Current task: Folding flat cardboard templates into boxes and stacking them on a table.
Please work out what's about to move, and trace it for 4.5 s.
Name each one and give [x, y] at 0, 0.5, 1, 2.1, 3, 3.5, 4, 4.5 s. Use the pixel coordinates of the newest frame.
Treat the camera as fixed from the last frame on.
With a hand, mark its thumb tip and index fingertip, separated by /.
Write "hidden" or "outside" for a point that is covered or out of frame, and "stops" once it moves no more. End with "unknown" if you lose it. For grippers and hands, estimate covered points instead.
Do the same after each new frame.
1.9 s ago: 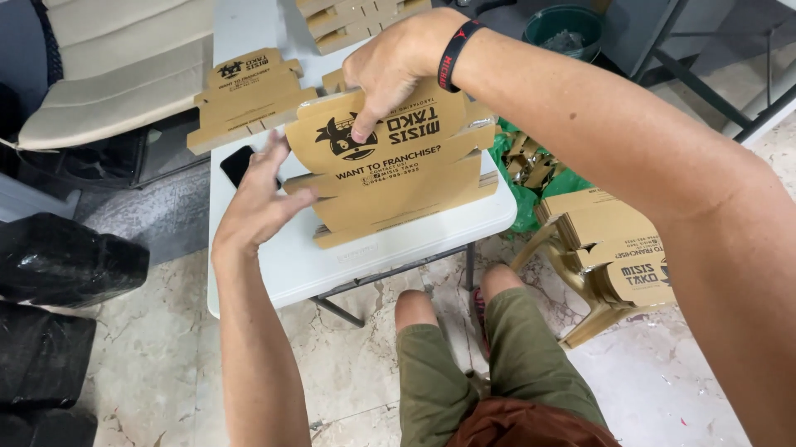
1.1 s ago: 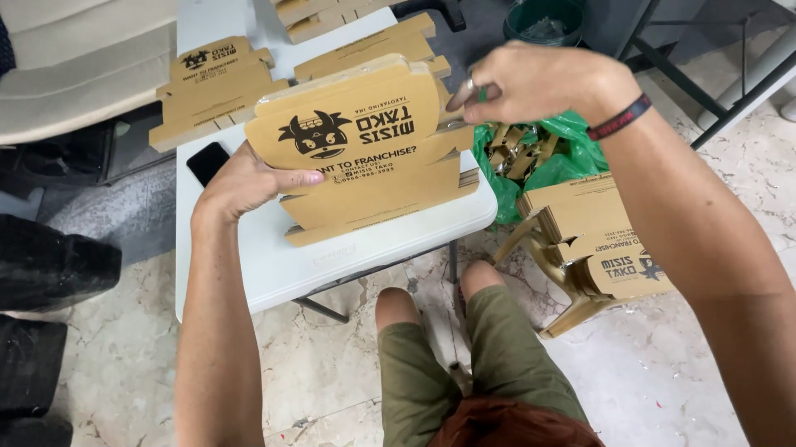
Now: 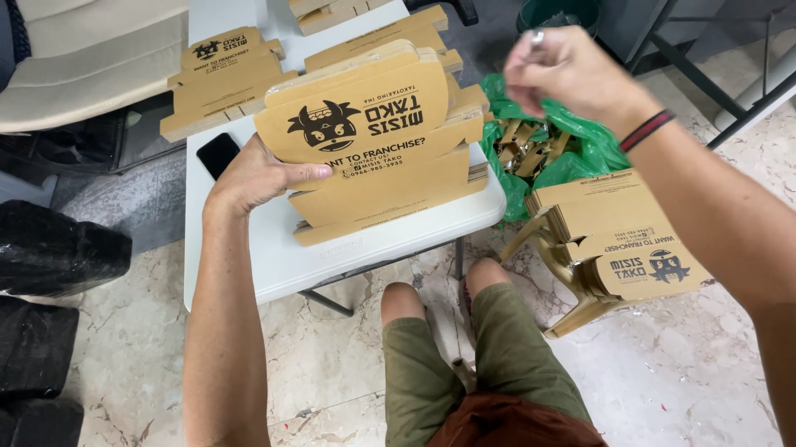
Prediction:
stack of flat printed cardboard box templates: [373, 151] [375, 149] [373, 150] [352, 175] [403, 377] [418, 385] [400, 388] [410, 398]
left hand: [333, 172]/[324, 134] [331, 172]/[326, 137] [332, 170]/[326, 138] [180, 253]/[146, 200] [350, 388]/[337, 357] [336, 335]/[312, 318] [340, 309]/[363, 327] [295, 355]/[316, 389]
right hand: [512, 78]/[511, 84] [512, 51]/[494, 31] [474, 75]/[488, 88] [343, 155]/[405, 110] [427, 300]/[428, 295] [399, 328]/[438, 332] [387, 352]/[427, 341] [463, 389]/[463, 384]

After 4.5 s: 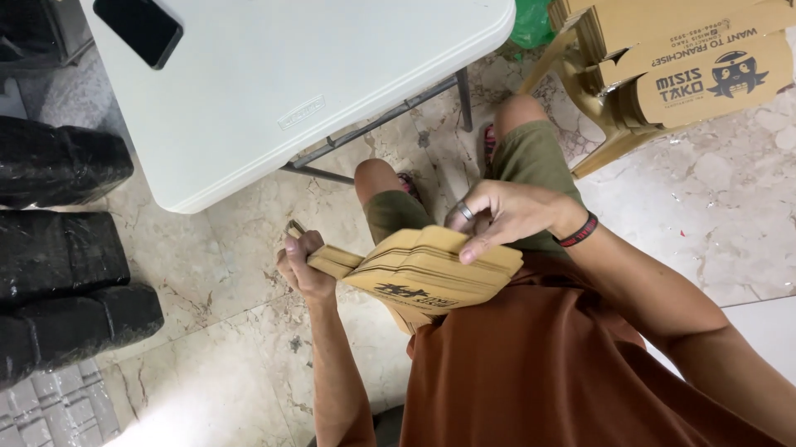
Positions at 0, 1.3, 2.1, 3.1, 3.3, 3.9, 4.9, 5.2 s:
stack of flat printed cardboard box templates: [408, 271] [409, 286] [411, 295] [415, 289] [414, 287] [414, 276] stops
left hand: [287, 242]/[319, 269] [290, 274]/[330, 294] [292, 277]/[333, 297] [294, 284]/[334, 303] [293, 282]/[333, 299] [293, 273]/[321, 293] stops
right hand: [457, 262]/[460, 254] [462, 261]/[470, 265] [472, 287]/[469, 277] [464, 258]/[476, 260] [457, 261]/[473, 261] [474, 277]/[447, 255] [466, 261]/[436, 248] [468, 267]/[440, 248]

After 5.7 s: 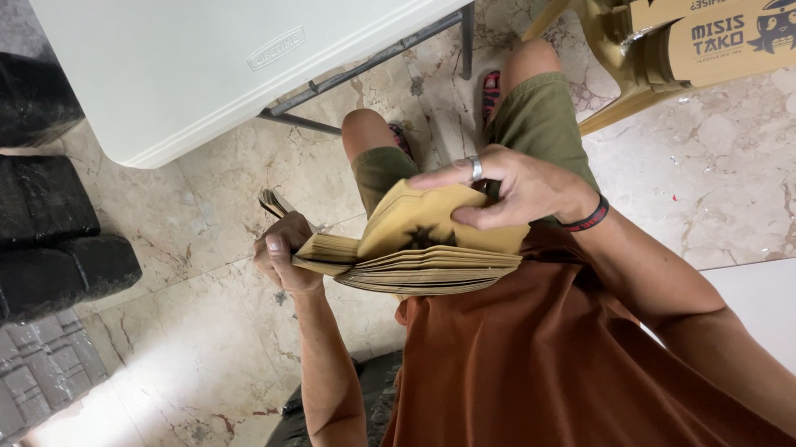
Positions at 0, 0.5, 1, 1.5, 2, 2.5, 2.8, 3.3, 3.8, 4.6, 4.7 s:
stack of flat printed cardboard box templates: [408, 248] [404, 248] [405, 246] [401, 247] [402, 245] [402, 244] [399, 244] [399, 242] [397, 241] [367, 245] [359, 243]
left hand: [269, 240]/[305, 262] [270, 236]/[306, 259] [271, 237]/[304, 259] [272, 235]/[304, 259] [271, 235]/[305, 258] [273, 233]/[304, 259] [275, 232]/[307, 258] [276, 229]/[304, 257] [276, 229]/[302, 256] [266, 229]/[292, 254] [261, 230]/[288, 256]
right hand: [458, 234]/[430, 223] [461, 258]/[424, 227] [455, 229]/[416, 200] [462, 267]/[424, 232] [463, 264]/[427, 232] [452, 245]/[418, 220] [454, 244]/[417, 226] [457, 270]/[417, 223] [455, 268]/[417, 223] [434, 272]/[390, 205] [426, 269]/[385, 204]

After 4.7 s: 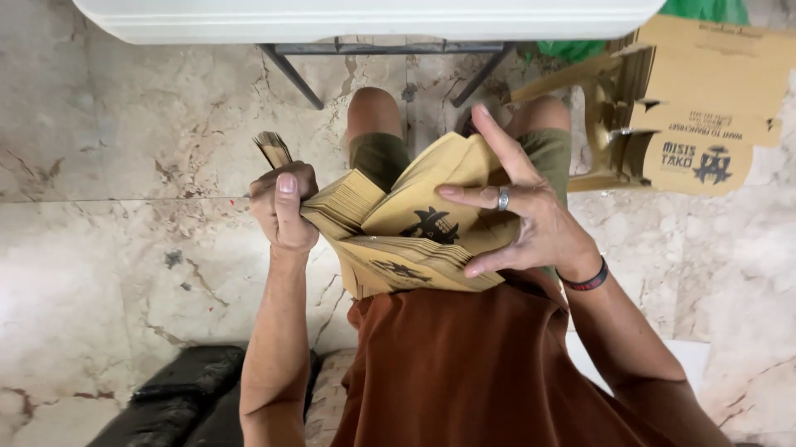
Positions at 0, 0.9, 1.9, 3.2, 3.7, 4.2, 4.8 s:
stack of flat printed cardboard box templates: [398, 226] [387, 227] [522, 203] [471, 244] [455, 213] outside outside
left hand: [289, 176]/[294, 215] [270, 184]/[287, 225] [493, 195]/[473, 160] [494, 272]/[512, 242] [407, 233]/[398, 221] outside outside
right hand: [461, 273]/[445, 195] [448, 232]/[442, 177] [550, 332]/[556, 319] [490, 213]/[515, 202] [499, 209]/[535, 211] outside outside

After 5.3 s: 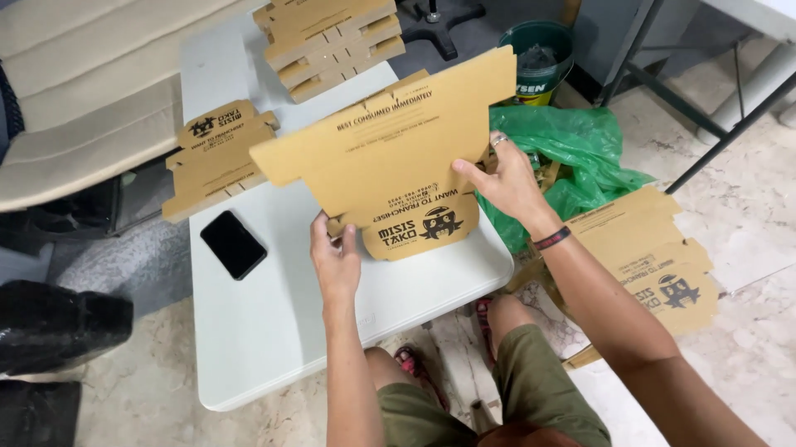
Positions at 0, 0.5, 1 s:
stack of flat printed cardboard box templates: [396, 155] [389, 119] [368, 114]
left hand: [349, 230]/[331, 208] [339, 194]/[331, 171] [322, 152]/[324, 140]
right hand: [450, 166]/[466, 145] [464, 129]/[461, 124] [428, 96]/[433, 97]

